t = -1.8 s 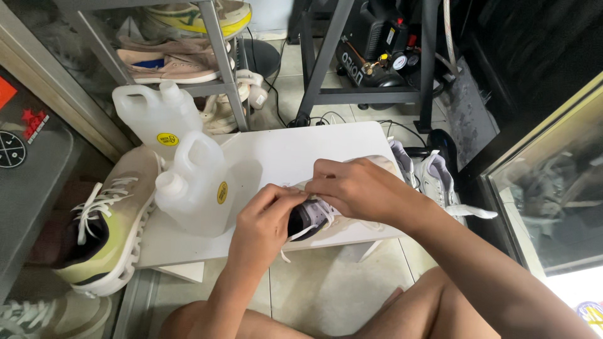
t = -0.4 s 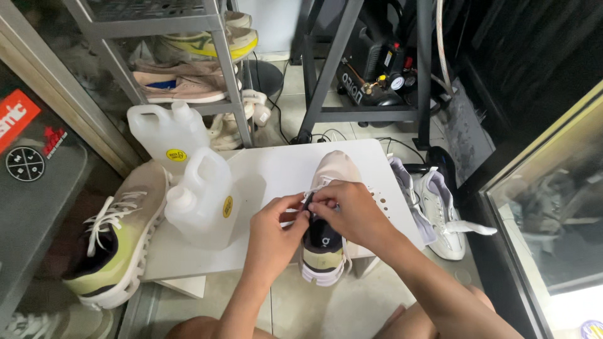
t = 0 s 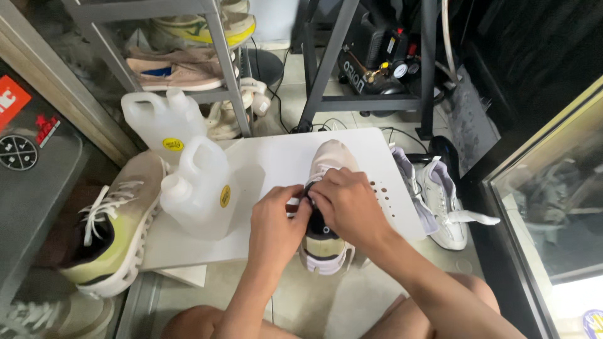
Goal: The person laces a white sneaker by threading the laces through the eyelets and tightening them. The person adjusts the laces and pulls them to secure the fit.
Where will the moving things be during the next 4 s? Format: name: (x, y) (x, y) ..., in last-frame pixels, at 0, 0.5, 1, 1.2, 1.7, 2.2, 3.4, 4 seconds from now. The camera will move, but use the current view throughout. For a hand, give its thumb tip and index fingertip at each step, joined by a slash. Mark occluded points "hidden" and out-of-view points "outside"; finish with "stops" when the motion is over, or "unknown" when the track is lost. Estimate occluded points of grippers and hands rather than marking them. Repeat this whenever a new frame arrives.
beige and lime sneaker: (325, 212) (313, 204) (302, 186) (301, 165) (344, 182) (347, 186) (309, 166) (320, 216)
white shoelace: (322, 173) (319, 185) (304, 184) (303, 185) (330, 207) (335, 224) (316, 183) (320, 178)
left hand: (307, 207)/(309, 197) (288, 211)/(291, 191) (268, 202)/(277, 190) (263, 198)/(273, 191) (303, 231)/(304, 221) (327, 263)/(331, 237) (261, 198)/(310, 167) (284, 167)/(306, 142)
right hand: (315, 197)/(314, 203) (442, 171)/(433, 168) (421, 186)/(415, 192) (427, 191)/(422, 196) (388, 197)/(332, 191) (386, 198)/(354, 181) (378, 180)/(364, 205) (349, 78)/(341, 100)

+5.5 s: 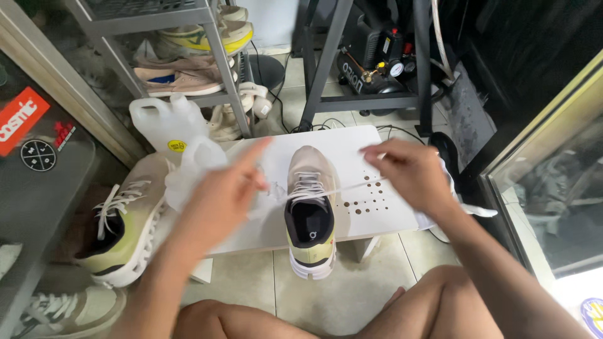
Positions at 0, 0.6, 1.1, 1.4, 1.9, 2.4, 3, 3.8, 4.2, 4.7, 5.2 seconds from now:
left hand: (255, 191)/(271, 153) (317, 213)/(317, 206) (326, 219)/(324, 219) (326, 215)/(326, 214) (323, 217)/(326, 211) (322, 214)/(322, 215) (293, 209)/(295, 206) (326, 214)/(322, 211) (326, 201)/(329, 203) (310, 201)/(315, 203) (295, 214)/(300, 212)
right hand: (367, 162)/(364, 155) (346, 209)/(339, 208) (343, 207)/(339, 207) (342, 206)/(338, 207) (335, 209)/(332, 208) (322, 232)/(338, 209) (338, 199)/(336, 197) (342, 193)/(338, 201) (355, 193)/(346, 195) (331, 225)/(341, 200) (340, 216)/(338, 193)

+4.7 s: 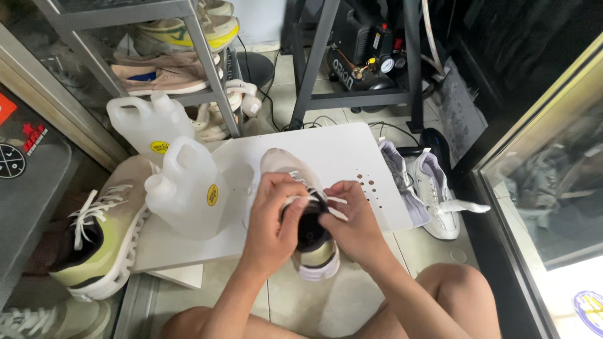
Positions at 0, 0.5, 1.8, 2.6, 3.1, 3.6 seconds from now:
beige and lime sneaker: (303, 212) (303, 206) (295, 203) (280, 183) stops
white shoelace: (303, 193) (299, 193) (309, 185) (299, 191) (296, 208) (296, 200)
left hand: (300, 200)/(306, 202) (284, 214)/(290, 212) (279, 201)/(279, 195) (276, 207)/(276, 204) (281, 204)/(271, 207) (276, 199)/(263, 199)
right hand: (323, 224)/(333, 198) (332, 215)/(330, 191) (419, 121)/(400, 119) (311, 173)/(304, 166) (292, 195)/(294, 195) (290, 182)/(290, 181)

